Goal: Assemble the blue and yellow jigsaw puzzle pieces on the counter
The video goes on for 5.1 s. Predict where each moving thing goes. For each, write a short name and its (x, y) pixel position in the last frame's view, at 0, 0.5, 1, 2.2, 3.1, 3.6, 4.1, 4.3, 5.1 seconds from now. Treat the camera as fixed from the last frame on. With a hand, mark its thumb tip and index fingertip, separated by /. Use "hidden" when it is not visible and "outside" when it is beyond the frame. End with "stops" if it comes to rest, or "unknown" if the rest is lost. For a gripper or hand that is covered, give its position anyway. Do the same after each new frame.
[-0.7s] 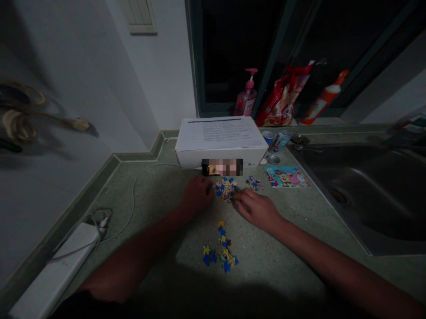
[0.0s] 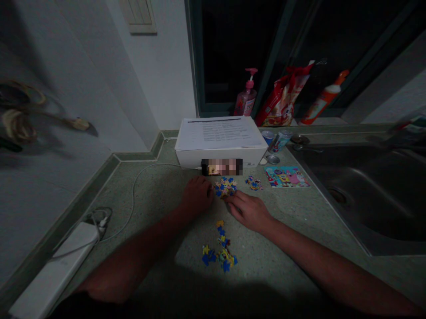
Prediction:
pink puzzle piece: hidden hidden (225, 198) (225, 197) (225, 200) (224, 201) (220, 211) (219, 213) (211, 223)
left hand: (211, 188)/(210, 189) (210, 190)/(213, 187) (210, 189)/(211, 190) (220, 196)/(220, 196) (212, 189)/(215, 184) (213, 186)/(213, 187) stops
right hand: (231, 203)/(224, 202) (229, 204)/(223, 203) (230, 202)/(224, 200) (227, 199)/(224, 195) (228, 200)/(224, 195) (227, 202)/(222, 197) (223, 211)/(219, 208) (223, 213)/(219, 212) (216, 222)/(212, 223)

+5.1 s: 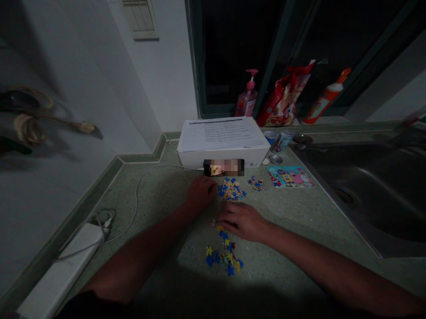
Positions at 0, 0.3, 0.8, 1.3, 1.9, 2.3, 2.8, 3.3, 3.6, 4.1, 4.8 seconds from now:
pink puzzle piece: (215, 223) (212, 227) (213, 233) stops
teal-blue puzzle piece: hidden hidden hidden (228, 196) (229, 196) (230, 195) (230, 195) (229, 197) (221, 219) (220, 226) (220, 228)
left hand: (214, 186)/(217, 188) (214, 186)/(217, 188) (216, 187)/(219, 187) (221, 195)/(227, 193) (222, 197)/(227, 194) (221, 197)/(226, 193) (224, 196)/(225, 193) (218, 191)/(222, 188) (213, 188)/(217, 186) (218, 194)/(222, 194) (220, 195)/(220, 194)
right hand: (220, 223)/(215, 224) (217, 225)/(213, 226) (221, 222)/(217, 221) (233, 198)/(228, 193) (234, 198)/(230, 194) (235, 197)/(229, 192) (235, 196)/(231, 192) (233, 201)/(228, 195) (226, 221)/(222, 218) (224, 226)/(220, 226) (224, 227)/(221, 227)

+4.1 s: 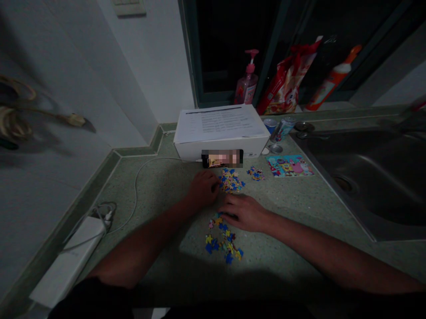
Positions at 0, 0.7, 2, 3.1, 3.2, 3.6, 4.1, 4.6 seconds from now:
left hand: (216, 185)/(221, 185) (218, 186)/(218, 185) (224, 190)/(227, 188) (224, 192)/(233, 187) (225, 192)/(230, 187) (226, 193)/(232, 189) (225, 193)/(231, 189) (225, 190)/(233, 183)
right hand: (223, 215)/(219, 215) (223, 216)/(220, 216) (232, 189)/(230, 191) (230, 191)/(224, 187) (230, 191)/(223, 187) (229, 191)/(228, 189) (230, 191)/(228, 193) (232, 189)/(226, 184)

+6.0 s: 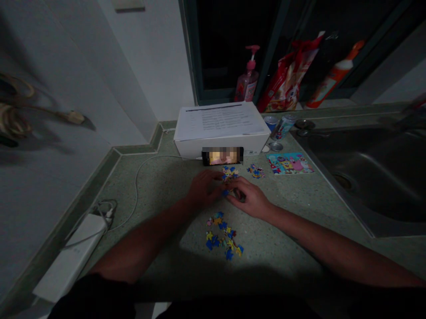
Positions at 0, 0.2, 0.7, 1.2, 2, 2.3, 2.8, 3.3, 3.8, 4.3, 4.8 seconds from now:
blue puzzle piece: (226, 193) (222, 205) (221, 213) (221, 219) stops
blue puzzle piece: hidden hidden hidden hidden (216, 176) (216, 177) (226, 183) (229, 186) (230, 185) (244, 181) (253, 183)
left hand: (222, 185)/(230, 175) (216, 176)/(225, 175) (217, 177)/(223, 175) (212, 175)/(218, 176) (214, 176)/(219, 173) (212, 176)/(214, 176) (218, 180)/(221, 181) (223, 184)/(229, 185) (226, 188)/(233, 186) (219, 177)/(223, 180) (221, 181)/(225, 173)
right hand: (229, 196)/(225, 192) (226, 208)/(221, 205) (224, 213)/(220, 212) (224, 214)/(221, 217) (224, 210)/(221, 213) (224, 211)/(221, 214) (231, 188)/(226, 181) (232, 188)/(227, 182) (233, 187)/(229, 182) (248, 183)/(244, 179) (257, 184)/(254, 182)

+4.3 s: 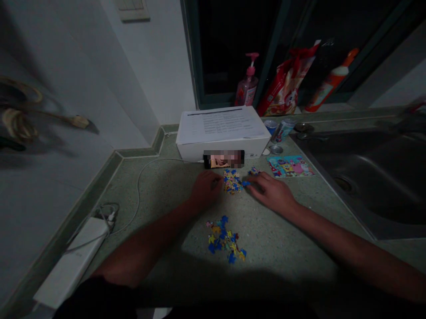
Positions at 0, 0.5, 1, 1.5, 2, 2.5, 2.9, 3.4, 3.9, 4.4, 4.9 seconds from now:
blue puzzle piece: (246, 183) (255, 186) (257, 183) stops
blue puzzle piece: hidden hidden hidden (227, 184) (231, 187) (231, 185) (232, 188) (232, 193) (230, 210) (229, 217) (227, 223)
left hand: (220, 180)/(225, 183) (222, 184)/(226, 176) (223, 184)/(225, 179) (222, 183)/(228, 181) (225, 187)/(233, 185) (226, 186)/(233, 183) (227, 191)/(232, 187) (223, 186)/(232, 182) (220, 182)/(227, 180) (219, 187)/(227, 184) (223, 186)/(227, 187)
right hand: (249, 186)/(245, 182) (259, 187)/(256, 184) (260, 185)/(256, 181) (235, 188)/(229, 181) (235, 190)/(229, 184) (236, 188)/(231, 182) (234, 190)/(230, 184) (236, 196)/(229, 190) (234, 212)/(228, 210) (232, 219)/(228, 217) (232, 219)/(228, 221)

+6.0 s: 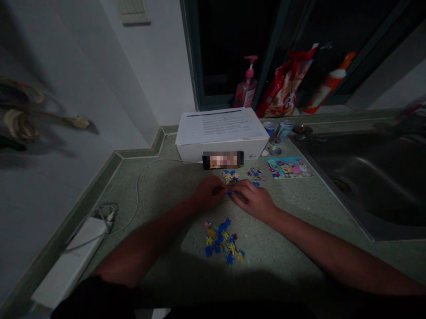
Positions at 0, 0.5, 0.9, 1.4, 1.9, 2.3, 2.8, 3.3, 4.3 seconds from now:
blue puzzle piece: (230, 192) (230, 191) (230, 192) (231, 189) (232, 190) (254, 179) (267, 184) (263, 185) (263, 185)
right hand: (234, 193)/(229, 190) (236, 191)/(230, 189) (234, 194)/(228, 190) (235, 192)/(231, 186) (235, 193)/(231, 188) (257, 181)/(256, 179) (271, 186)/(267, 183) (267, 186)/(265, 183) (243, 197)/(241, 200)

